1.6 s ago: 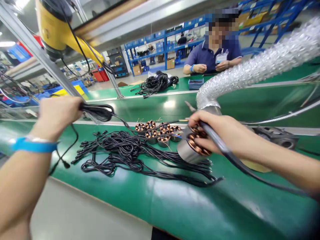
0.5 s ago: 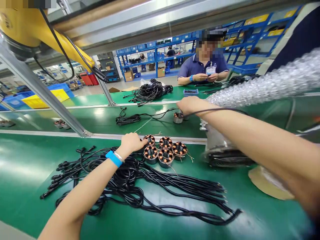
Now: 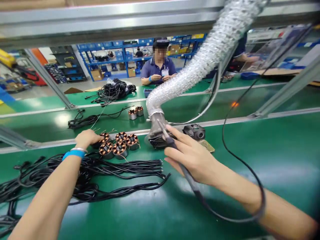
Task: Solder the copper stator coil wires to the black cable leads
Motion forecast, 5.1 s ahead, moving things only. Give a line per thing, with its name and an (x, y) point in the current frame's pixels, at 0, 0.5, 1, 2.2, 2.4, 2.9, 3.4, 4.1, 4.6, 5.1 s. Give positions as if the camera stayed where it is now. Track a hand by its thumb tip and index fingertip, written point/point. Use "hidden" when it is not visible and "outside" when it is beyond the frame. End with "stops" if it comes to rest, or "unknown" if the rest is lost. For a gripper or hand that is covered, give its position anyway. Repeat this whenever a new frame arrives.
soldering iron: (179, 159) (236, 189) (223, 189) (200, 203) (198, 200) (198, 201) (199, 204) (205, 201) (209, 202) (213, 204)
copper coil stator: hidden (140, 192) (205, 183) (186, 199) (185, 197) (188, 196) (185, 196) (191, 195) stops
copper coil stator: hidden (143, 162) (183, 179) (179, 164) stops
black power cable: (85, 195) (85, 195) (85, 195) (85, 195) (85, 195) (85, 195) (85, 195) (85, 195) (36, 223) (75, 213)
thin solder wire: hidden (128, 46) (128, 46) (143, 128) (145, 126) (142, 132) (143, 133) (136, 128) (123, 118) (150, 145)
right hand: (169, 155)/(168, 156) (218, 181)/(221, 179) (215, 196)/(213, 179) (181, 211)/(189, 189) (178, 207)/(189, 186) (179, 206)/(189, 188) (183, 207)/(190, 190) (180, 200)/(194, 184) unknown

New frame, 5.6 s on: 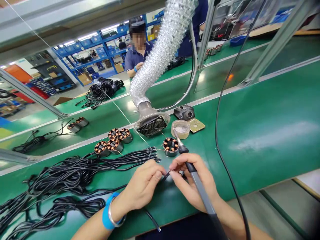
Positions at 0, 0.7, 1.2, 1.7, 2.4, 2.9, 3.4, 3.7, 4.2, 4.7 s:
soldering iron: (193, 173) (176, 179) (182, 170) (185, 169) (219, 175) (213, 169) (196, 177) (216, 178) (207, 178) (204, 178)
copper coil stator: (184, 172) (184, 169) (171, 169) (174, 168) (179, 168) (179, 168) (179, 168) (173, 164) stops
black power cable: (82, 207) (80, 203) (81, 203) (81, 201) (86, 199) (82, 198) (82, 199) (84, 199) stops
thin solder wire: (125, 117) (120, 125) (114, 124) (112, 123) (119, 123) (119, 124) (117, 125) stops
left hand: (161, 174)/(165, 181) (155, 157)/(155, 166) (163, 168)/(161, 175) (166, 165)/(161, 172) (161, 157)/(159, 161) (161, 155)/(159, 161) (158, 157)/(157, 163) (158, 160)/(156, 165) stops
right hand: (174, 172)/(177, 162) (163, 172)/(165, 165) (169, 163)/(164, 162) (170, 165)/(169, 160) (196, 166)/(191, 160) (192, 161)/(188, 156) (179, 179)/(180, 166) (193, 170)/(187, 157) (189, 172)/(183, 165) (187, 173)/(180, 165)

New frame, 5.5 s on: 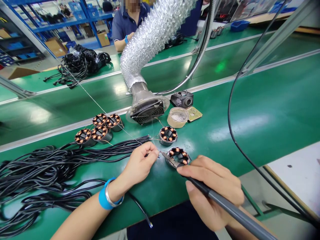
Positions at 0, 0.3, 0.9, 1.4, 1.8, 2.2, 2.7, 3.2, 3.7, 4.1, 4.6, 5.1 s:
soldering iron: (210, 193) (218, 194) (217, 179) (189, 171) (199, 171) (195, 169) (245, 179) (239, 184) (261, 208) (263, 207) (198, 177) (201, 178)
copper coil stator: (178, 158) (178, 158) (178, 158) (177, 160) (180, 159) (180, 160) (184, 160) (184, 160) (184, 160) (184, 160) (181, 161) (180, 159)
black power cable: (65, 200) (66, 200) (66, 199) (64, 202) (67, 201) (68, 203) (70, 204) stops
thin solder wire: (102, 110) (103, 111) (104, 110) (102, 110) (100, 110) (97, 112) (94, 114) (95, 115) (96, 115) (96, 115) (96, 114) (112, 103)
left hand: (158, 151)/(155, 158) (158, 151)/(155, 158) (158, 152)/(156, 159) (163, 156)/(160, 163) (165, 156)/(158, 163) (162, 154)/(159, 163) (161, 158)/(160, 167) (162, 157)/(161, 167) (163, 158)/(162, 168) (162, 158)/(161, 166) (166, 159)/(161, 171) (168, 159)/(162, 170)
right hand: (192, 182)/(181, 174) (196, 182)/(187, 174) (193, 166)/(190, 154) (173, 159)/(167, 160) (177, 163)/(176, 160) (176, 158)/(174, 156) (217, 171)/(209, 163) (210, 177)/(201, 171) (225, 192)/(216, 181) (225, 190)/(219, 178) (176, 164)/(171, 163) (180, 166)/(177, 166)

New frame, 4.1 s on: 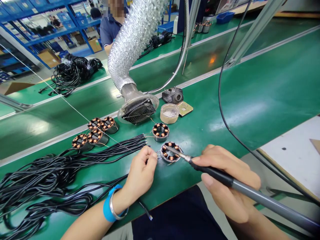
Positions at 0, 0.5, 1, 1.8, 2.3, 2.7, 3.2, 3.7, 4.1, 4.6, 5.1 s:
soldering iron: (233, 183) (184, 166) (187, 167) (195, 170) (186, 166) (220, 178) (226, 182) (221, 194) (235, 193) (225, 192) (221, 193)
thin solder wire: (86, 119) (86, 118) (100, 107) (90, 113) (89, 111) (91, 111) stops
left hand: (154, 153)/(154, 162) (157, 154)/(154, 166) (158, 154)/(154, 165) (160, 158)/(153, 165) (157, 154)/(152, 162) (160, 156)/(154, 164) stops
right hand: (205, 174)/(196, 164) (165, 158)/(159, 156) (169, 159)/(164, 158) (173, 167)/(173, 160) (169, 158)/(166, 154) (195, 169)/(187, 155) (201, 175)/(192, 170) (196, 183)/(187, 178) (209, 182)/(198, 175) (201, 182)/(191, 178) (198, 184)/(189, 179)

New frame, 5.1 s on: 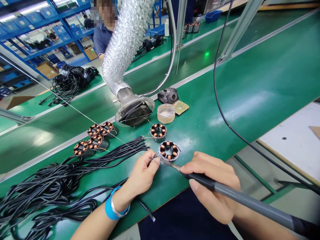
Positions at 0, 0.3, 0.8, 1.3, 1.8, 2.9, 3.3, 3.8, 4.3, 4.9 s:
soldering iron: (215, 187) (220, 186) (216, 183) (222, 179) (216, 182) (192, 130) (189, 160) (183, 158) (187, 154) (179, 159)
black power cable: (74, 211) (73, 211) (74, 210) (74, 209) (75, 208) (74, 209) (76, 205) (82, 200) stops
left hand: (159, 157)/(153, 166) (160, 157)/(155, 165) (159, 157)/(154, 165) (159, 157)/(154, 165) (159, 157)/(154, 165) (160, 157)/(154, 165) (159, 156)/(154, 165) (163, 159)/(161, 162) (155, 154)/(154, 160) (161, 158)/(159, 164)
right hand: (194, 180)/(184, 175) (198, 178)/(188, 175) (194, 177)/(185, 174) (201, 172)/(190, 167) (194, 176)/(185, 172) (179, 126)/(177, 118) (171, 158)/(170, 154) (169, 156)/(167, 154) (174, 155)/(171, 148) (167, 158)/(163, 153)

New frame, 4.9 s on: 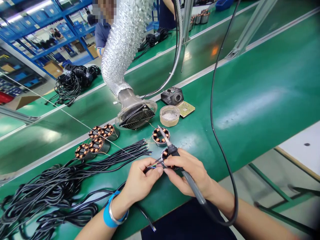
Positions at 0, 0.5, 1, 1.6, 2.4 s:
soldering iron: (183, 172) (184, 172) (190, 163) (179, 139) (180, 143)
copper coil stator: (170, 158) (170, 158) (172, 160) (180, 176) (180, 176)
copper coil stator: (161, 137) (161, 137) (161, 137) (167, 141) (168, 146)
black power cable: (76, 216) (74, 218) (58, 218) stops
thin solder wire: (87, 127) (86, 129) (80, 128) (86, 131) (75, 135)
left hand: (163, 168)/(161, 173) (162, 166)/(156, 177) (149, 157)/(148, 155) (148, 138)/(151, 138) (156, 149)/(155, 160)
right hand: (170, 168)/(165, 164) (172, 166)/(167, 164) (177, 166)/(175, 153) (168, 150)/(165, 136) (169, 158)/(168, 139)

